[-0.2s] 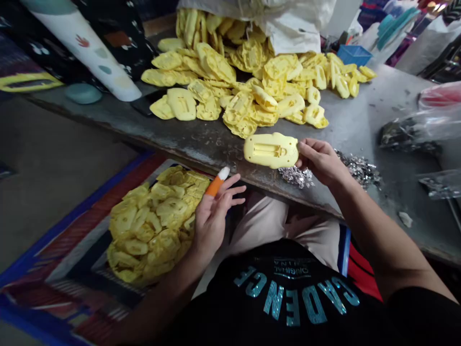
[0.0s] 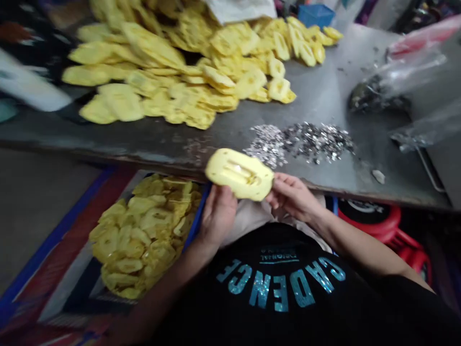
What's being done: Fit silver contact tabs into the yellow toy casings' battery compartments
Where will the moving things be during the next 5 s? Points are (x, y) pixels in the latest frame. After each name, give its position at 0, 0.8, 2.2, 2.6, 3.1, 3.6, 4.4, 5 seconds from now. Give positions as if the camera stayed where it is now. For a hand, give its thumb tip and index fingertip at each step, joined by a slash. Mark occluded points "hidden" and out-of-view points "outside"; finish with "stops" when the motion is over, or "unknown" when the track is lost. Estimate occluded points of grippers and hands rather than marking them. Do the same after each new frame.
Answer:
yellow toy casing: (239, 175) (270, 199) (280, 204) (279, 204) (278, 204) (278, 205) stops
left hand: (226, 182)/(239, 163) (264, 181)/(283, 187) (277, 183)/(295, 192) (276, 183)/(293, 193) (277, 182)/(294, 192) (277, 182)/(292, 194) (276, 185)/(291, 195) (278, 184)/(286, 195)
right hand: (269, 178)/(268, 189) (318, 161)/(315, 162) (332, 171)/(329, 173) (332, 174)/(331, 175) (340, 172)/(332, 172) (351, 174)/(345, 168) (344, 171)/(336, 171) (311, 158)/(305, 157)

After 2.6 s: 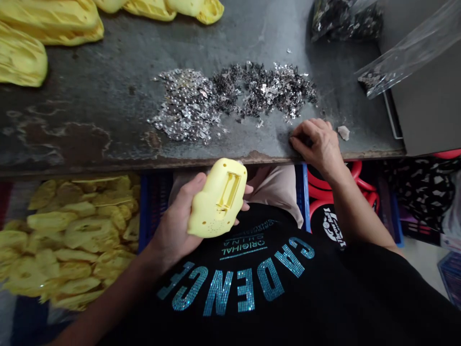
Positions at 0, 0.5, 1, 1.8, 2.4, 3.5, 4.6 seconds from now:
yellow toy casing: (218, 198) (218, 198) (219, 199) (221, 201) (214, 201) (220, 203) (225, 229)
silver contact tab: hidden hidden hidden hidden (260, 124) (255, 138) (238, 195)
left hand: (204, 170)/(242, 175) (206, 169)/(242, 175) (208, 169)/(241, 176) (208, 173)/(241, 178) (203, 174)/(235, 178) (200, 176)/(244, 175) (214, 189)/(255, 198)
right hand: (292, 140)/(292, 141) (301, 136)/(293, 136) (313, 136)/(306, 129) (304, 134)/(295, 135) (264, 121)/(258, 121) (256, 141)/(255, 144) (247, 206)/(231, 205)

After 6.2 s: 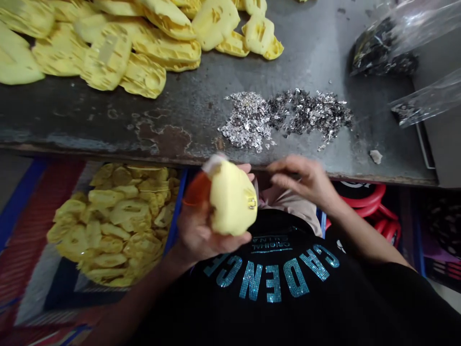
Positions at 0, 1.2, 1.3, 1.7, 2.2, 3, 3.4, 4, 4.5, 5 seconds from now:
yellow toy casing: (232, 199) (264, 205) (267, 210) (275, 217) (274, 216) (275, 206) (258, 193) (239, 189) (249, 193) (253, 194)
silver contact tab: hidden (280, 191) (280, 194) (283, 202) (283, 202) hidden hidden hidden hidden hidden
left hand: (244, 227)/(226, 167) (259, 187)/(281, 176) (263, 191)/(284, 180) (268, 197)/(288, 185) (266, 194)/(288, 186) (283, 228)/(278, 198) (254, 207)/(247, 184) (230, 191)/(240, 170) (244, 194)/(251, 175) (247, 196)/(252, 174)
right hand: (267, 179)/(266, 176) (282, 196)/(280, 193) (282, 204)/(283, 198) (288, 217)/(285, 212) (291, 215)/(280, 215) (275, 202)/(278, 176) (278, 163)/(271, 154) (295, 162)/(292, 167) (298, 166)/(296, 171) (300, 168)/(298, 172)

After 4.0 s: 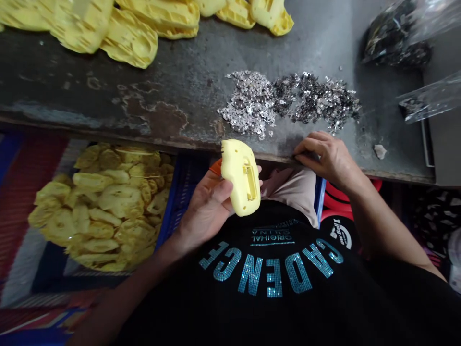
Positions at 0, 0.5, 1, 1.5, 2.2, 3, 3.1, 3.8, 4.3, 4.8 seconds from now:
yellow toy casing: (241, 177) (247, 179) (251, 181) (252, 183) (271, 198) (277, 199) (278, 198) (278, 196) stops
silver contact tab: hidden hidden (298, 156) (295, 164) (288, 185) (285, 189) (285, 189) (286, 192) (287, 188) hidden
left hand: (232, 179)/(241, 157) (246, 182)/(253, 163) (249, 184)/(254, 162) (250, 183)/(253, 166) (269, 194)/(281, 167) (277, 201)/(286, 179) (277, 200)/(283, 177) (276, 205)/(272, 171) (268, 194)/(282, 179) (279, 211)/(273, 173)
right hand: (298, 152)/(295, 158) (301, 157)/(299, 162) (303, 159)/(301, 163) (305, 161)/(303, 166) (287, 187)/(290, 189) (286, 188)/(286, 192) (286, 189)/(287, 194) (288, 190)/(289, 193) (295, 193)/(289, 192) (285, 205)/(282, 167)

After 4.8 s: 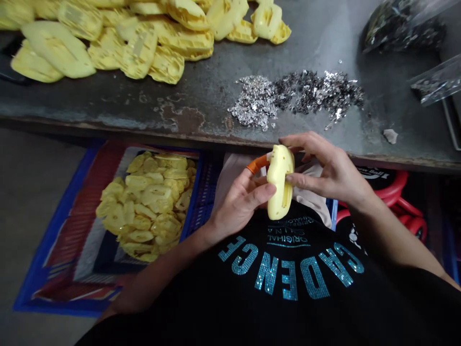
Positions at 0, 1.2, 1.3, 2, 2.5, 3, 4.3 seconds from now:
yellow toy casing: (279, 182) (128, 200) (128, 200) hidden hidden hidden hidden
yellow toy casing: (139, 50) (139, 50) (139, 50) (234, 157) (251, 190) (256, 186) (274, 187)
silver contact tab: hidden hidden hidden hidden (323, 130) (323, 122) (306, 149)
left hand: (275, 185)/(274, 160) (137, 213)/(148, 213) (155, 212)/(156, 213) (231, 123)/(263, 126) (267, 159)/(284, 170) (264, 145)/(283, 160) (275, 148)/(298, 166)
right hand: (282, 182)/(278, 148) (187, 73)/(180, 79) (177, 69)/(181, 81) (269, 196)/(264, 183) (329, 129)/(321, 127) (328, 123)/(320, 121) (311, 154)/(309, 154)

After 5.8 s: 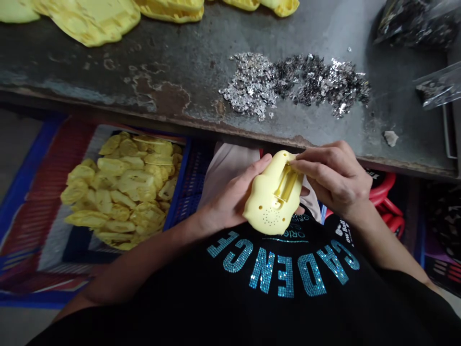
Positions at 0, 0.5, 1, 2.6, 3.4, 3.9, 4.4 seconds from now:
yellow toy casing: (274, 193) (277, 184) (276, 186) (203, 135) (239, 158) (255, 174) (266, 182)
silver contact tab: hidden hidden hidden (273, 114) (269, 136) (265, 158) (278, 167)
left hand: (276, 151)/(304, 160) (279, 162)/(288, 151) (278, 155)/(289, 156) (205, 161)/(196, 116) (222, 147)/(247, 140) (240, 159)/(265, 150) (258, 172)/(278, 159)
right hand: (300, 172)/(283, 166) (289, 173)/(290, 158) (296, 168)/(292, 156) (282, 115)/(272, 116) (279, 143)/(278, 145) (262, 163)/(272, 166) (275, 169)/(283, 172)

